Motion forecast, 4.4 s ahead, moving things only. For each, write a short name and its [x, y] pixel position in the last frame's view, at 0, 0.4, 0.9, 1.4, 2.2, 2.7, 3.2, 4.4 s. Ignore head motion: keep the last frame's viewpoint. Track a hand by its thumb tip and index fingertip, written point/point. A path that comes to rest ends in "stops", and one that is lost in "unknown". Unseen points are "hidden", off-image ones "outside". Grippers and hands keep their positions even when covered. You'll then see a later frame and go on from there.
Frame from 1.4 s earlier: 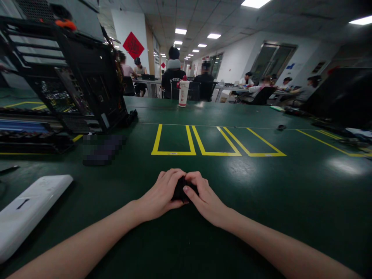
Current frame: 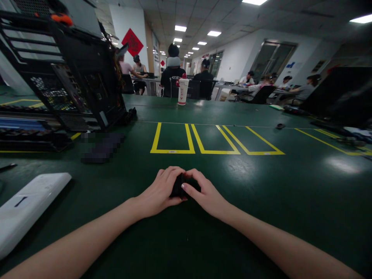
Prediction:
right hand: [184, 185]/[181, 180] [185, 185]/[184, 182] [186, 191]/[184, 183] [184, 192]/[182, 184] [185, 188]/[183, 184] [185, 196]/[183, 183] [185, 189]/[182, 181] [184, 187]/[184, 182]

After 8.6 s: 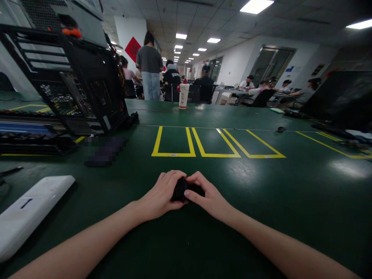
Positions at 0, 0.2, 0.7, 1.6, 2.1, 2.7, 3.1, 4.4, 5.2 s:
right hand: [186, 193]/[185, 185] [185, 190]/[184, 182] [187, 193]/[185, 186] [190, 200]/[189, 187] [189, 193]/[190, 187] [191, 197]/[190, 186] [189, 196]/[188, 186] [189, 198]/[188, 186] [191, 194]/[190, 185]

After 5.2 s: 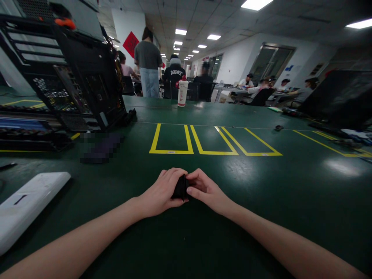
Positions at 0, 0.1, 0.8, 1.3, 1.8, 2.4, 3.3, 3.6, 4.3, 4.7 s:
right hand: [188, 191]/[187, 182] [189, 185]/[187, 182] [187, 188]/[187, 180] [189, 190]/[187, 182] [188, 198]/[187, 182] [188, 199]/[188, 182] [187, 190]/[187, 180] [187, 200]/[187, 183] [188, 195]/[187, 182] [187, 195]/[186, 181]

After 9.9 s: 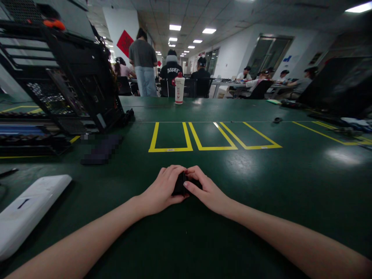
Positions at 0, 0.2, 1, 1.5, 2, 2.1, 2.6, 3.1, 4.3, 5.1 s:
right hand: [185, 184]/[182, 177] [186, 188]/[185, 178] [185, 183]/[184, 175] [188, 185]/[186, 179] [187, 188]/[185, 180] [187, 185]/[185, 179] [187, 187]/[185, 179] [187, 193]/[184, 180] [186, 192]/[183, 179] [188, 186]/[185, 180]

